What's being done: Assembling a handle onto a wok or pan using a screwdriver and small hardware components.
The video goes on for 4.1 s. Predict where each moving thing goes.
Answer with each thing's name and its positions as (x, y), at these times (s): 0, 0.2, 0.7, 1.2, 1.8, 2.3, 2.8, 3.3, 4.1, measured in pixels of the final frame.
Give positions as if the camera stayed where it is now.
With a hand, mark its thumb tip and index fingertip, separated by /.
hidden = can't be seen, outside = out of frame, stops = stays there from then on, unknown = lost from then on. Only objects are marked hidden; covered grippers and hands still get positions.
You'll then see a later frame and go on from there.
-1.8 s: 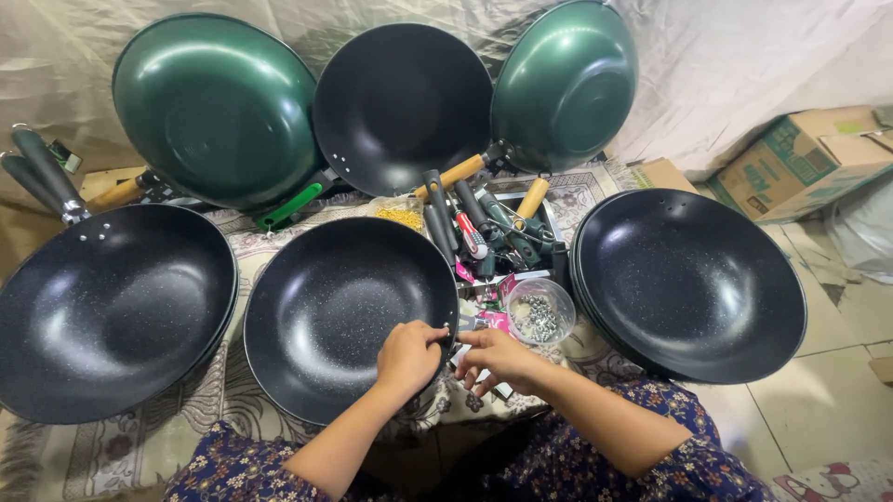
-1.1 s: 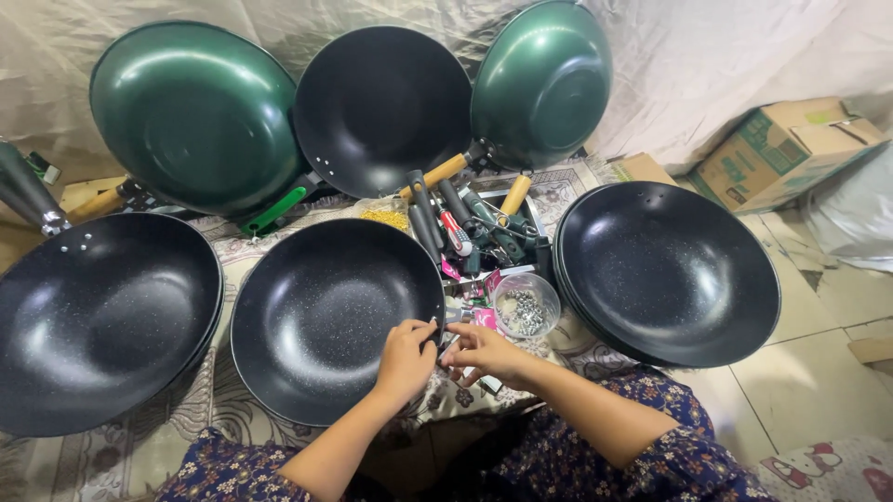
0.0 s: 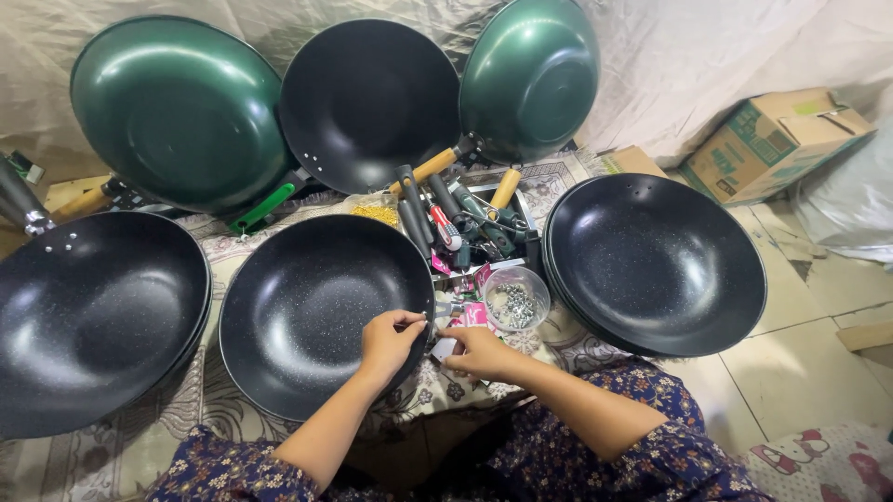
small silver nut: hidden hidden hidden hidden hidden hidden (446, 300) (419, 306) (417, 312)
left hand: (421, 327)/(423, 318) (416, 321)/(415, 305) (496, 306)/(493, 306) (496, 297)/(493, 303) (497, 293)/(497, 303) (509, 292)/(505, 295) (437, 311)/(438, 304) (416, 316)/(418, 310) (415, 315)/(418, 316)
right hand: (448, 365)/(440, 335) (463, 341)/(461, 337) (501, 305)/(501, 307) (507, 290)/(505, 297) (509, 290)/(509, 297) (511, 284)/(511, 291) (447, 311)/(450, 306) (422, 310)/(422, 305) (424, 317)/(418, 307)

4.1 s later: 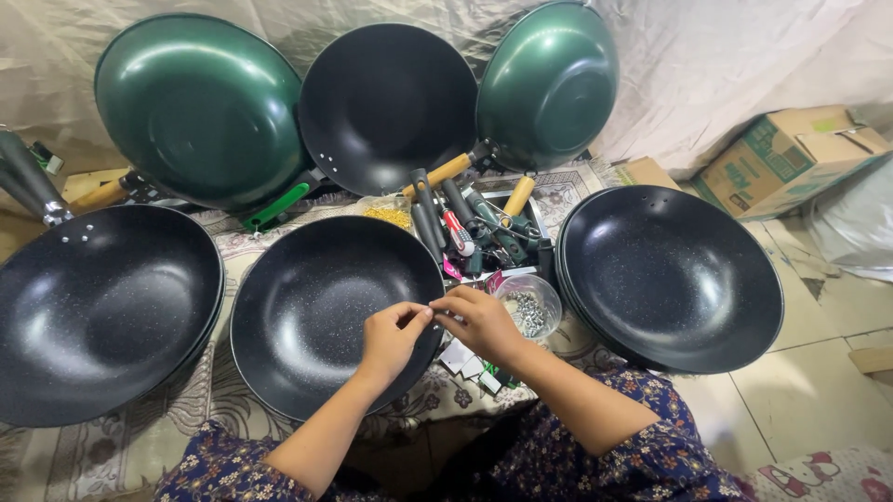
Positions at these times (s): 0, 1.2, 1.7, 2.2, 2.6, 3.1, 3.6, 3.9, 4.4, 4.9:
black speckled wok without handle: (338, 318) (337, 318) (337, 319) (321, 310) (322, 310) (324, 310) stops
small silver nut: (431, 310) (454, 316) (452, 313) (462, 266) (426, 298) (422, 300) (421, 299) (423, 300) (424, 301) hidden
left hand: (428, 313)/(430, 314) (442, 350)/(426, 328) (440, 339)/(431, 328) (417, 317)/(408, 300) (420, 318)/(405, 301) (426, 317)/(407, 300) stops
right hand: (437, 315)/(432, 305) (457, 323)/(459, 317) (456, 321)/(458, 314) (460, 271)/(465, 263) (425, 304)/(429, 293) stops

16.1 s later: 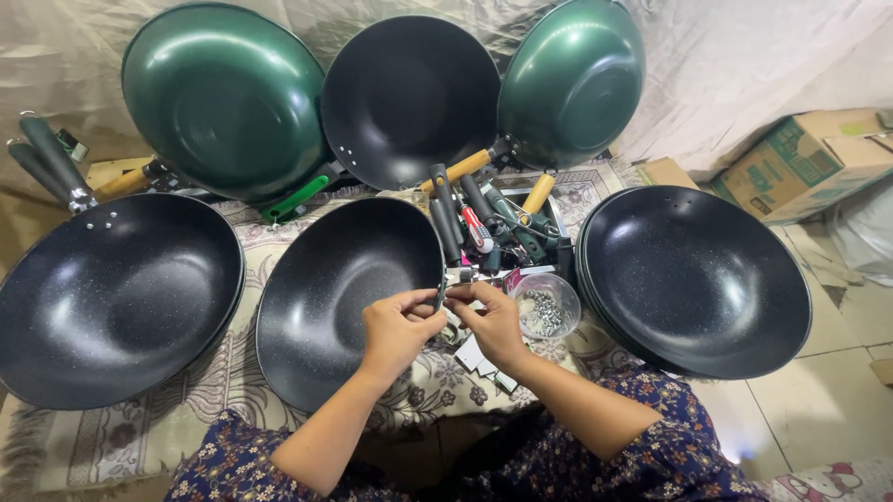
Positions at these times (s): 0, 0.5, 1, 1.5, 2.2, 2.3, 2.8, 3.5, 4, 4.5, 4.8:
left hand: (449, 315)/(431, 294) (449, 318)/(432, 293) (447, 318)/(432, 292) (440, 321)/(430, 285) (442, 326)/(435, 276) (443, 327)/(435, 274) (448, 333)/(442, 281) (458, 324)/(449, 297) stops
right hand: (445, 303)/(446, 293) (448, 302)/(448, 296) (448, 300)/(447, 291) (446, 301)/(445, 297) (454, 301)/(454, 301) (453, 302)/(456, 302) (455, 307)/(467, 306) (467, 305)/(462, 302) stops

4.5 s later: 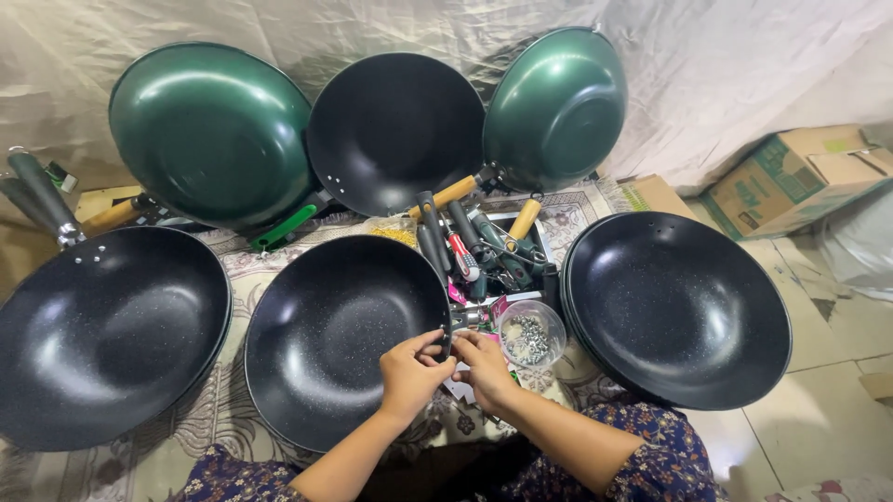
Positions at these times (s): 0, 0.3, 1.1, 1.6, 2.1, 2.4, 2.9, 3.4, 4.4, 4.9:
left hand: (450, 364)/(438, 332) (451, 362)/(440, 331) (459, 343)/(450, 316) (526, 330)/(523, 328) (523, 330)/(518, 327) (524, 331)/(519, 324) (525, 332)/(520, 326) (528, 329)/(523, 324) (513, 337)/(511, 342) (511, 339)/(509, 339)
right hand: (456, 340)/(448, 338) (459, 337)/(449, 337) (470, 345)/(471, 343) (526, 318)/(525, 319) (526, 315)/(526, 322) (526, 316)/(525, 322) (525, 312)/(526, 321) (535, 316)/(531, 318) (527, 321)/(526, 327) (528, 323)/(530, 330)

